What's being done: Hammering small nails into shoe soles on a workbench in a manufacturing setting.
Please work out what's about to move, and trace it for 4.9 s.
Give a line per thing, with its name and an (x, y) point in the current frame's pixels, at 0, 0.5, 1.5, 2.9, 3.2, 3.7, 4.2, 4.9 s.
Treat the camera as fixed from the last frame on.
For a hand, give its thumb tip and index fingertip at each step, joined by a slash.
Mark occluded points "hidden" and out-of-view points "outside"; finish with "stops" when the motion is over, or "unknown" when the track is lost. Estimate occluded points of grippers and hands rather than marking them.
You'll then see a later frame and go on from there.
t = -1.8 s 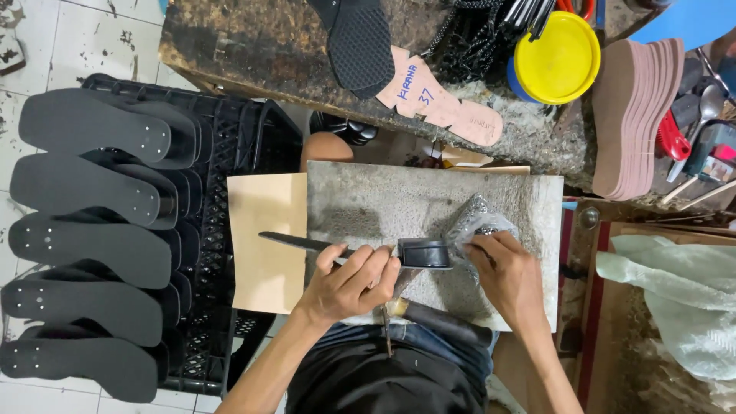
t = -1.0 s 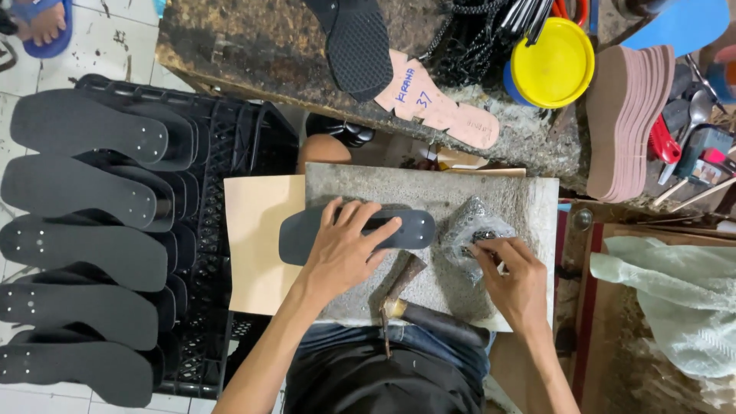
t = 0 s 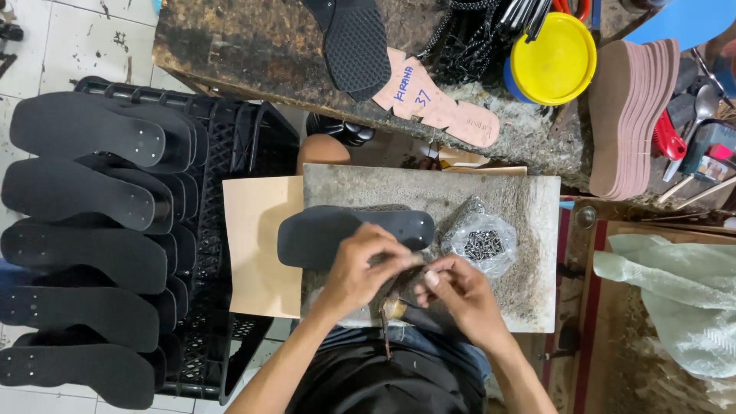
cobbler's hammer: (409, 313) (411, 313) (431, 267) (431, 261) (410, 318) stops
left hand: (411, 265)/(408, 259) (401, 224)/(399, 227) (394, 223)/(393, 228) (376, 250)/(372, 211) (369, 235)/(388, 209) (387, 242)/(390, 222) (434, 270)/(434, 255) (402, 229)/(404, 228)
right hand: (427, 282)/(422, 280) (419, 334)/(425, 310) (432, 280)/(436, 266) (427, 280)/(444, 266) (420, 331)/(437, 313) (471, 245)/(471, 240) (494, 258)/(496, 242) (402, 339)/(426, 314)

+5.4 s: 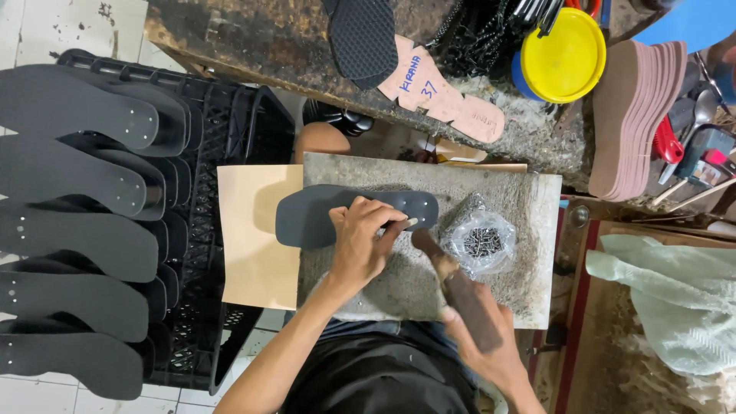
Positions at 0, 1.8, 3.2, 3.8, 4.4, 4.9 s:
black heeled shoe sole: (354, 213) (348, 218) (303, 258) (112, 272) (53, 244) (53, 244)
cobbler's hammer: (459, 292) (454, 278) (380, 307) stops
left hand: (404, 222)/(407, 223) (374, 230)/(377, 192) (322, 280)/(337, 276) (144, 284)/(147, 286) (76, 259)/(65, 262) (115, 262)/(78, 260)
right hand: (445, 313)/(452, 285) (461, 297)/(463, 253) (366, 260)/(375, 257) (165, 296)/(159, 267) (180, 238)/(167, 222) (309, 54)/(358, 2)

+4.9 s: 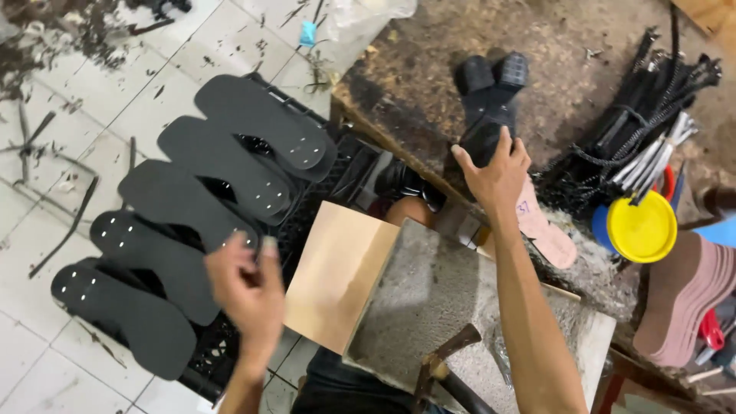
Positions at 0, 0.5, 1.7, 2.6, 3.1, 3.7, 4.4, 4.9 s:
black heeled shoe sole: (495, 113) (541, 163) outside (475, 377) (447, 300) (443, 305) (448, 306) (442, 302)
cobbler's hammer: (451, 380) (451, 380) hidden (490, 399) outside outside outside (455, 402)
left hand: (265, 248)/(244, 236) (450, 258)/(455, 237) (504, 369)/(489, 357) (476, 313)/(505, 340) (462, 324)/(480, 315) (468, 329)/(491, 314) (512, 381)/(517, 365) (493, 318)/(491, 316)
right hand: (457, 149)/(505, 128) (503, 209)/(569, 191) (512, 376)/(531, 338) (463, 401)/(480, 383) (536, 367)/(540, 359) (536, 358)/(536, 359) (523, 376)/(518, 379) (441, 413)/(470, 404)

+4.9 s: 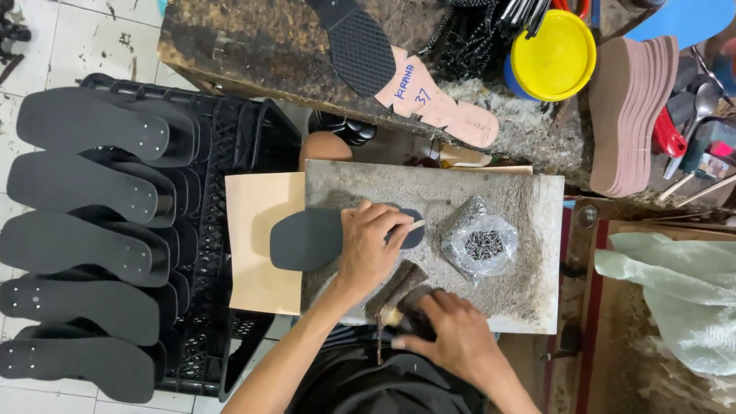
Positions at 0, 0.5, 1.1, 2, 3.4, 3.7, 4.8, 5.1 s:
cobbler's hammer: (407, 320) (485, 289) (452, 249) (450, 255) (410, 318) stops
left hand: (413, 227)/(411, 225) (411, 218)/(410, 224) (405, 219)/(403, 225) (388, 254)/(386, 212) (386, 242)/(403, 220) (385, 246)/(393, 226) (404, 277)/(408, 256) (397, 237)/(397, 232)
right hand: (397, 335)/(427, 314) (465, 310)/(458, 304) (443, 273)/(450, 244) (443, 278)/(451, 289) (432, 319)/(445, 299) (469, 251)/(471, 240) (428, 284)/(417, 264) (407, 337)/(427, 307)

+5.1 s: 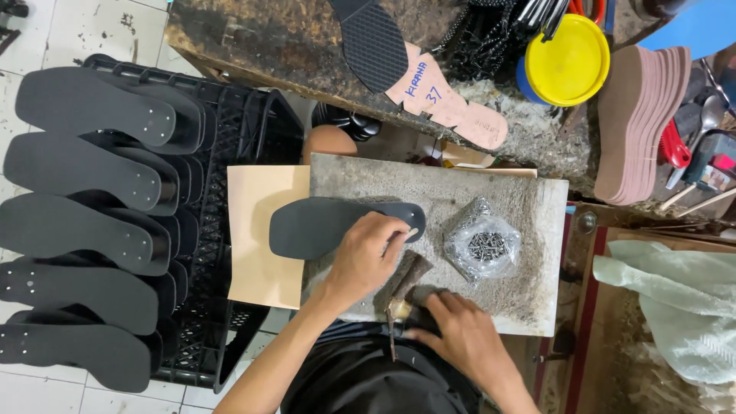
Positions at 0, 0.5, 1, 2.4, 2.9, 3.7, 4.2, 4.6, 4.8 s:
cobbler's hammer: (414, 314) (457, 310) (468, 301) (472, 288) (501, 309) (498, 303) (498, 333) (475, 303) (463, 295)
left hand: (406, 236)/(406, 231) (409, 234)/(410, 239) (408, 232)/(409, 237) (405, 234)/(407, 240) (397, 246)/(391, 207) (372, 236)/(345, 183) (397, 242)/(390, 202) stops
right hand: (409, 335)/(430, 307) (455, 319)/(451, 310) (455, 317)/(460, 302) (448, 299)/(450, 295) (506, 313)/(481, 279) (477, 311)/(456, 317) (476, 311)/(458, 283) (478, 267)/(468, 276) (440, 288)/(437, 243)

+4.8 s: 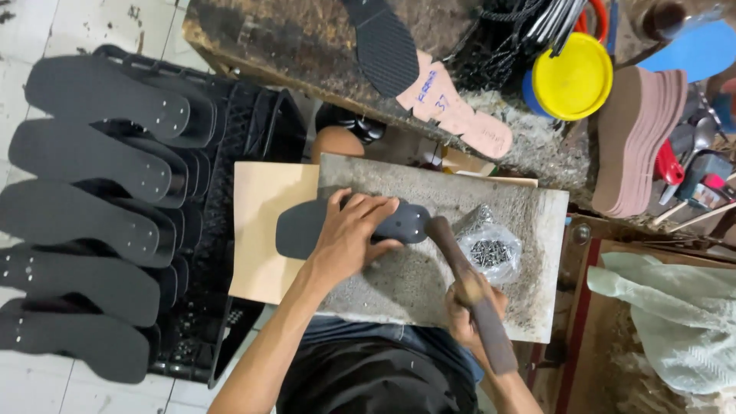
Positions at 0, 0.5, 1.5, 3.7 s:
black heeled shoe sole: (352, 227) (355, 227) (364, 253) (358, 230)
cobbler's hammer: (471, 293) (428, 312) (435, 320) (455, 266)
left hand: (403, 243)/(397, 205) (380, 236)/(417, 230) (381, 254)/(399, 269) (409, 223)/(408, 229)
right hand: (446, 288)/(443, 245) (427, 335)/(445, 315) (487, 253)/(483, 252) (443, 289)/(453, 269)

